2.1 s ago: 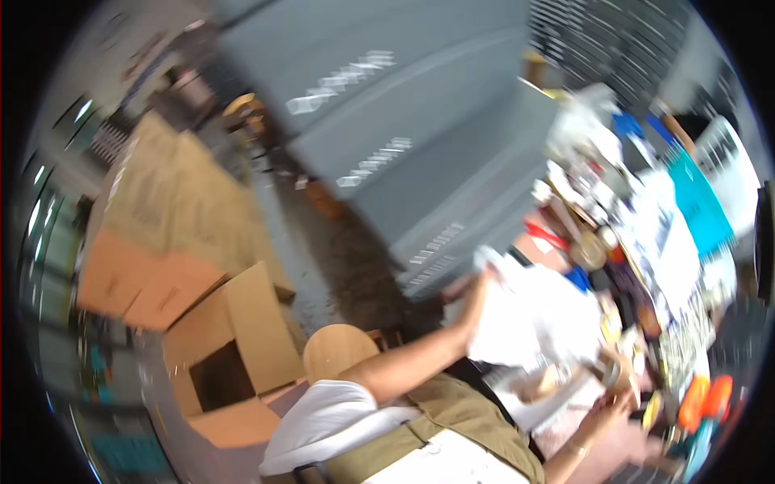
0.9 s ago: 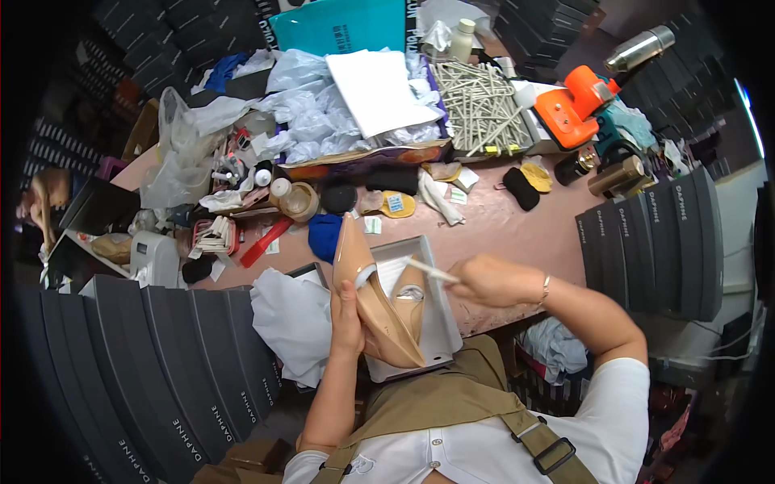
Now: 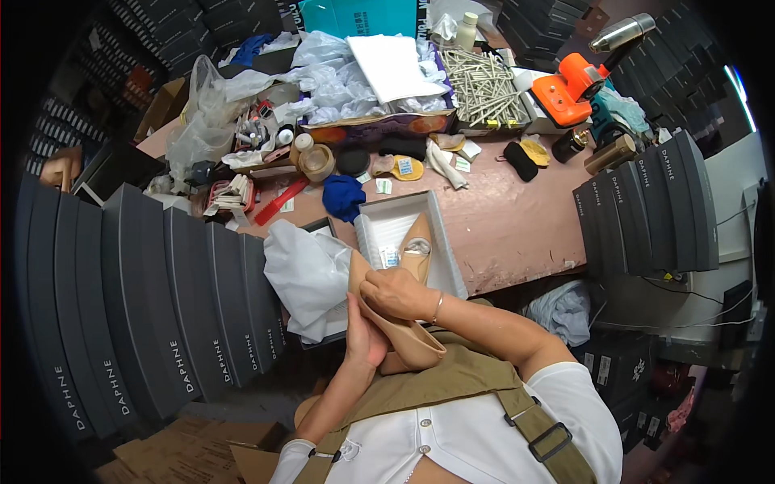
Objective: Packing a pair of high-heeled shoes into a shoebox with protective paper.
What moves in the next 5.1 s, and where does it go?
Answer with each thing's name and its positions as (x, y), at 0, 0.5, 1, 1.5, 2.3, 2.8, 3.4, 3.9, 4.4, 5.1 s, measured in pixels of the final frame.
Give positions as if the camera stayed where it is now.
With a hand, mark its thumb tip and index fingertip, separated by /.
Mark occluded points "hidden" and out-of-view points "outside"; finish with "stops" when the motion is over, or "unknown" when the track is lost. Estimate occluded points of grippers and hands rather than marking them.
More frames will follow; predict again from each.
beige high-heeled shoe: (394, 324) (372, 315) (394, 309) (374, 317) (375, 324) (382, 333) (369, 325) (371, 311) (379, 314) (383, 315)
white toe insert: (361, 260) (361, 291) hidden hidden hidden hidden (384, 251) (395, 233) (370, 300) (365, 300)
left hand: (347, 292)/(378, 284) (331, 287)/(361, 279) (357, 276)/(385, 274) (330, 296)/(363, 287) (315, 271)/(339, 271) (325, 269)/(347, 272) (335, 313)/(370, 300) (333, 296)/(373, 287) (336, 292)/(370, 282) (345, 291)/(374, 284)
right hand: (370, 295)/(374, 291) (373, 305)/(367, 282) (381, 292)/(370, 281) (392, 271)/(383, 258) (337, 309)/(337, 303) (337, 326)/(340, 319) (374, 342)/(361, 329) (398, 251)/(392, 247) (396, 305)/(384, 290) (387, 319)/(383, 311)

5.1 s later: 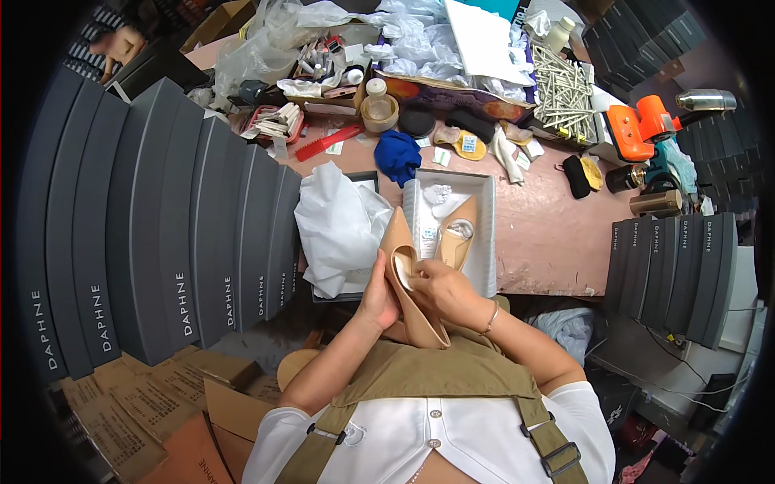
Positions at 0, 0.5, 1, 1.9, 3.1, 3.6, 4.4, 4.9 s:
beige high-heeled shoe: (409, 284) (414, 286) (404, 279) (405, 280) (417, 283) (368, 239) (361, 216) (361, 216)
beige high-heeled shoe: (457, 240) (457, 240) (457, 240) (457, 240) (457, 240) (456, 244) (437, 282) (438, 287)
crumpled tissue wad: (436, 194) (436, 194) (436, 194) (442, 202) (410, 258) (355, 221) (345, 200) (345, 200)
crumpled tissue wad: (460, 229) (460, 229) (460, 229) (460, 229) (460, 229) (461, 231) (426, 244) (429, 250)
white toe insert: (403, 266) (405, 253) (397, 259) (396, 255) (413, 249) (356, 212) hidden hidden
left hand: (378, 249)/(407, 250) (385, 246)/(413, 249) (372, 252)/(412, 256) (394, 263)/(409, 264) (406, 251)/(403, 230) (351, 222)/(326, 199) (409, 248)/(425, 243) (409, 254)/(424, 249)
right hand: (415, 291)/(413, 281) (410, 274)/(409, 269) (448, 206)/(459, 198) (445, 209)/(450, 195) (415, 261)/(421, 212) (435, 286)/(447, 252) (425, 250)/(427, 247) (430, 258)/(430, 253)

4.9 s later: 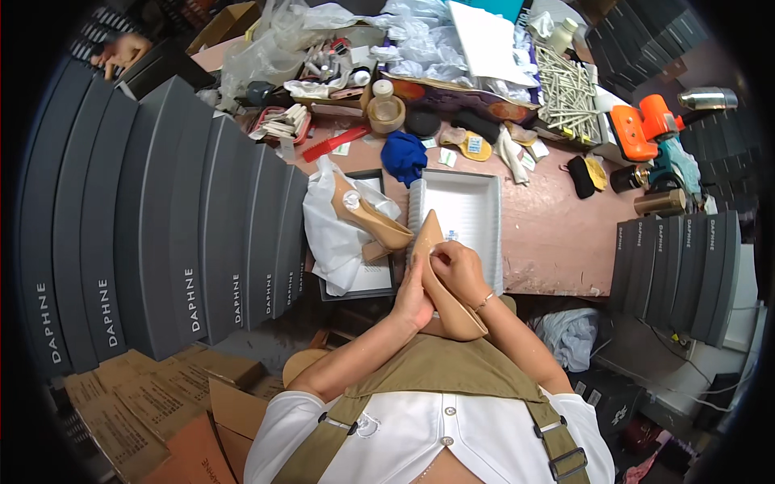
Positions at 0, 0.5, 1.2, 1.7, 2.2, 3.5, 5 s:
beige high-heeled shoe: (443, 287) (438, 280) (435, 281) (437, 282) (438, 283) (448, 318) (458, 294)
crumpled tissue wad: (435, 250) (428, 246) (464, 221) stops
left hand: (415, 254)/(430, 249) (409, 251)/(428, 245) (404, 248)/(425, 244) (403, 250)/(424, 247) (403, 252)/(427, 249) (401, 220)/(404, 214) (419, 209)/(430, 205)
right hand: (435, 258)/(436, 253) (430, 252)/(432, 249) (430, 248)/(432, 240) (426, 259)/(427, 256) (431, 259)/(431, 253) (395, 278)/(401, 271) (436, 308)/(424, 278)

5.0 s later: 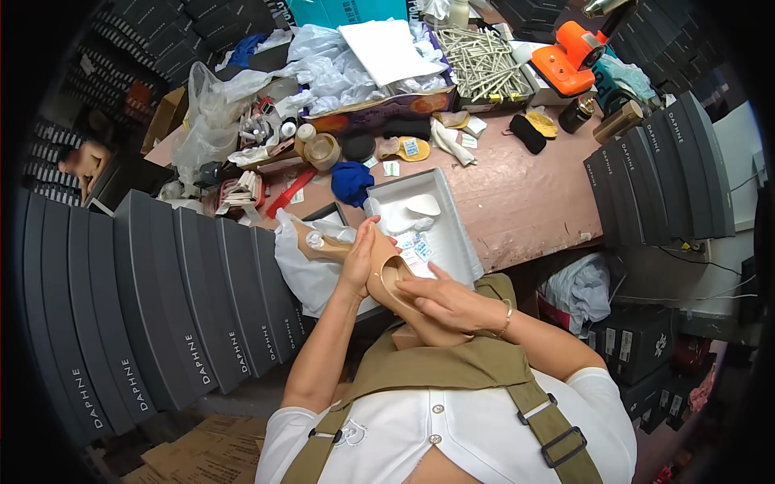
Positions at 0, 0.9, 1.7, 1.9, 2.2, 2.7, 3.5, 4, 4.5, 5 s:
beige high-heeled shoe: (403, 290) (392, 281) (393, 294) (390, 294) (402, 287) (413, 300) (407, 277) (415, 273) (409, 283) (430, 260)
crumpled tissue wad: (421, 223) (421, 223) (421, 223) (421, 223) (421, 223) (421, 223) (409, 280) (418, 285) (403, 268) (426, 236)
white toe insert: (423, 204) (423, 204) (385, 283) (383, 284) (395, 273) (398, 267) (402, 257) (414, 256) (403, 257) (426, 230)
thin white foam pad: (395, 218) (395, 218) (399, 225) (396, 228) (398, 242) hidden hidden hidden hidden hidden
left hand: (371, 227)/(383, 219) (364, 268)/(389, 258) (386, 292)/(392, 284) (383, 288)/(381, 280) (393, 279)/(386, 264) (399, 279)/(386, 260) (397, 274)/(386, 255) (397, 260)/(387, 242) (397, 271)/(384, 248) (379, 255)/(361, 241)
right hand: (412, 310)/(396, 287) (436, 217)/(434, 207) (400, 224)/(399, 205) (404, 228)/(404, 215) (404, 243)/(404, 227) (386, 249)/(368, 224) (422, 277)/(410, 258) (429, 288)/(420, 272) (410, 266)/(404, 225) (421, 240)/(421, 206)

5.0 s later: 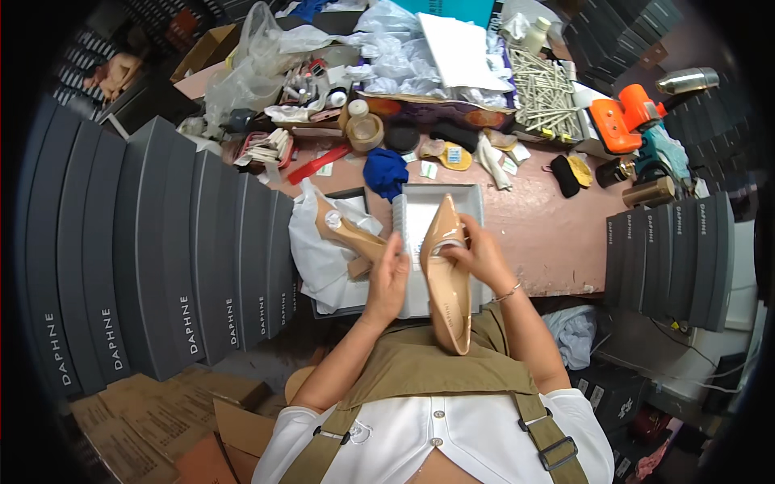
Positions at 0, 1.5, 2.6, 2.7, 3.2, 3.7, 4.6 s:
beige high-heeled shoe: (349, 234) (429, 248) (433, 243) (428, 247) (424, 239) (419, 238) (428, 259)
beige high-heeled shoe: (447, 273) (486, 248) (483, 244) (479, 245) (471, 242) (476, 240) (472, 266)
crumpled tissue wad: (333, 219) (434, 234) (440, 226) (435, 228) (431, 215) (424, 219) hidden
crumpled tissue wad: (448, 248) (490, 226) (489, 224) (485, 224) (478, 217) (483, 219) hidden
white toe insert: (447, 241) (488, 219) hidden hidden hidden hidden hidden
left hand: (400, 255)/(383, 235) (444, 304)/(438, 274) (425, 287)/(412, 249) (417, 288)/(406, 251) (399, 273)/(397, 242) (392, 284)/(409, 260) (408, 237)/(430, 238)
right hand: (444, 251)/(453, 218) (501, 270)/(498, 249) (492, 274)/(503, 247) (489, 276)/(500, 247) (489, 279)/(495, 245) (487, 285)/(484, 260) (493, 252)/(468, 250)

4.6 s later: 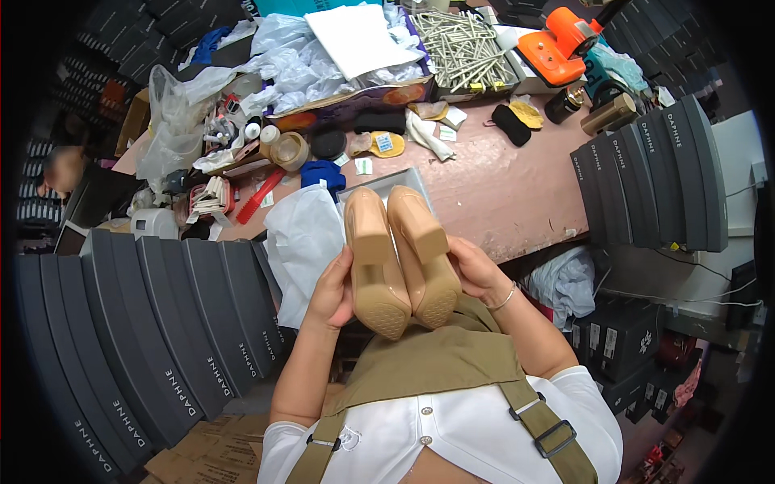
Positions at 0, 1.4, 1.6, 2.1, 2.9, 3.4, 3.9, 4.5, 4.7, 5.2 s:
beige high-heeled shoe: (375, 264) (378, 224) stops
beige high-heeled shoe: (424, 257) (441, 262) (440, 269) (433, 269) (411, 278) (386, 272) (365, 268) (340, 287) stops
white cleaning cloth: (427, 137) (427, 137) (427, 137) (427, 137) (427, 137) (422, 133) (389, 105) (271, 138) (277, 139) (288, 148)
left hand: (345, 250)/(371, 242) (423, 244)/(403, 204) (418, 248)/(411, 214) (408, 253)/(403, 223) (405, 245)/(388, 211) (389, 233)/(371, 214) (369, 237)/(350, 219) (342, 253)/(322, 239) stops
right hand: (441, 236)/(416, 241) (444, 247)/(437, 223) (439, 256)/(433, 230) (433, 258)/(427, 232) (408, 255)/(398, 237) (418, 113)/(420, 113) (399, 103)/(400, 104) (285, 138)/(280, 135) (282, 134)/(274, 130) (279, 129)/(277, 124)

